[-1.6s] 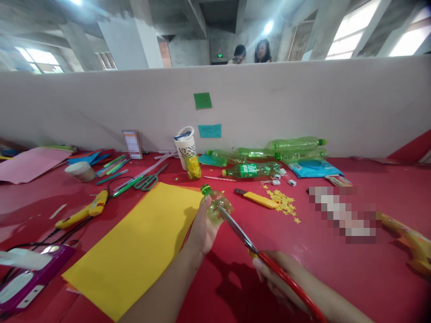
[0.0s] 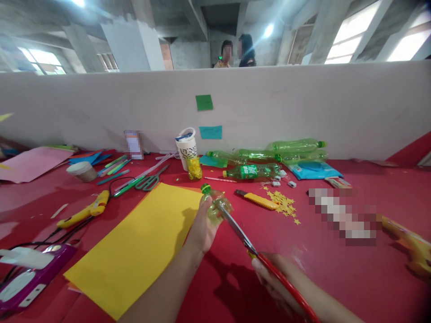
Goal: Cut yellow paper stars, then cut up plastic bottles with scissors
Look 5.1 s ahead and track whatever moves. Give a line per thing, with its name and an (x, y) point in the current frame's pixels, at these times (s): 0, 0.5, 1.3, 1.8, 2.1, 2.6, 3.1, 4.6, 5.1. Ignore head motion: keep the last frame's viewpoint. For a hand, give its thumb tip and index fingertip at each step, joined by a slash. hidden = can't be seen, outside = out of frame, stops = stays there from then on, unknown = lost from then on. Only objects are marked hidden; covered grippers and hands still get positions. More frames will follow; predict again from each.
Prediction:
left hand: (211, 198)/(216, 195) (211, 198)/(216, 195) (211, 199)/(211, 192) (213, 200)/(213, 193) (212, 200)/(215, 195) (214, 201)/(214, 192) (214, 201)/(215, 193) (216, 200)/(218, 195) (219, 203)/(216, 191)
right hand: (250, 256)/(268, 282) (244, 261)/(267, 279) (254, 257)/(265, 286) (247, 258)/(260, 283) (252, 257)/(260, 286) (249, 255)/(258, 284) (243, 261)/(262, 284) (242, 261)/(263, 280) (246, 254)/(260, 280)

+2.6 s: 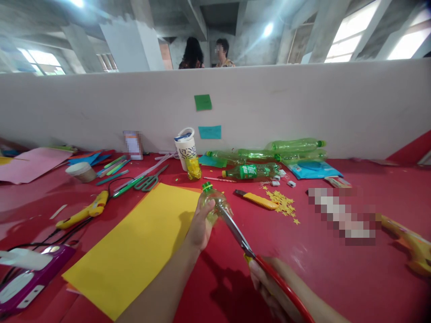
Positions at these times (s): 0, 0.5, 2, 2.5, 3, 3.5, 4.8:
left hand: (213, 201)/(213, 192) (213, 201)/(214, 193) (215, 200)/(217, 195) (218, 203)/(215, 191) (216, 203)/(219, 195) (217, 204)/(217, 194) (218, 204)/(221, 197)
right hand: (248, 256)/(258, 285) (241, 261)/(261, 284) (241, 261)/(262, 281) (245, 254)/(259, 280) (251, 255)/(255, 283) (245, 254)/(261, 283) (249, 249)/(261, 277)

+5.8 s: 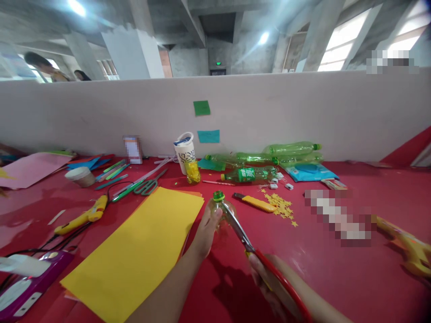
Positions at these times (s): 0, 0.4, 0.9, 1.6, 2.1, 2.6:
green plastic bottle top: (215, 208) (213, 208) (212, 206) (203, 206) stops
red-handled scissors: (253, 249) (264, 229) (258, 234) (249, 248) (246, 251) (245, 249)
right hand: (249, 254)/(258, 284) (257, 237)/(263, 254) (251, 248)/(266, 257) (243, 264)/(260, 272) (245, 256)/(255, 277) (242, 253)/(252, 278)

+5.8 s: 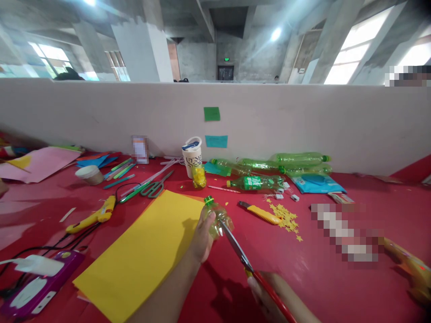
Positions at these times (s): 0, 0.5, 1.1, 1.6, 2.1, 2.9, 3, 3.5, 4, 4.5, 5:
red-handled scissors: (251, 269) (250, 268) (251, 269) (252, 268) (253, 267) (254, 266) (254, 265) (254, 265) (255, 265) (260, 259) (256, 267)
left hand: (214, 212)/(215, 206) (216, 214)/(215, 205) (215, 213)/(216, 207) (218, 216)/(216, 206) (212, 216)/(212, 208) (216, 216)/(215, 207) (216, 216)/(215, 208) (219, 218)/(219, 207) (219, 221)/(217, 209) (203, 207)/(213, 206) (208, 210)/(214, 208)
right hand: (248, 278)/(252, 289) (249, 272)/(253, 297) (249, 279)/(249, 291) (252, 271)/(247, 266) (248, 269)/(256, 301) (253, 269)/(262, 295) (252, 269)/(263, 295) (248, 266)/(261, 296) (247, 267)/(264, 295) (258, 264)/(267, 289) (253, 275)/(267, 297)

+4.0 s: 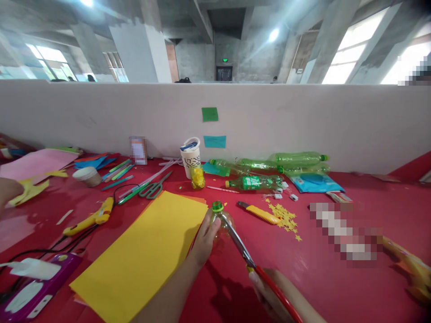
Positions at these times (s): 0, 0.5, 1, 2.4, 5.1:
green plastic bottle top: (220, 221) (211, 216) (213, 218) (213, 216) (219, 221)
left hand: (217, 221)/(216, 210) (201, 208)/(212, 206) (207, 210)/(213, 209) (208, 212)/(213, 209) (215, 214)/(219, 209)
right hand: (245, 267)/(262, 296) (257, 264)/(265, 290) (251, 275)/(265, 298) (243, 274)/(259, 295) (244, 271)/(259, 298)

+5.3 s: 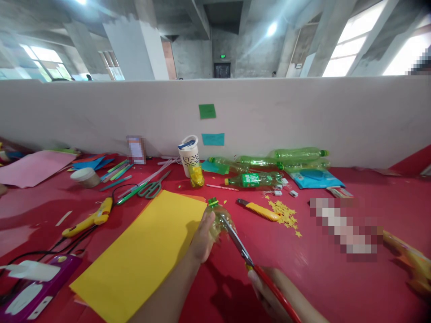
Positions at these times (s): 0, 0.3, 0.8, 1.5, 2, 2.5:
green plastic bottle top: (218, 219) (220, 220) (220, 220) (221, 220) (210, 216) (212, 218)
red-handled scissors: (251, 264) (252, 262) (252, 262) (252, 262) (260, 260) (252, 265)
left hand: (213, 213)/(217, 207) (217, 216)/(216, 206) (219, 219)/(219, 207) (220, 220)/(220, 208) (200, 206)/(209, 203) (207, 209)/(214, 208)
right hand: (244, 267)/(259, 295) (251, 263)/(259, 294) (249, 262)/(260, 294) (248, 264)/(261, 293) (256, 274)/(272, 291) (250, 271)/(261, 296)

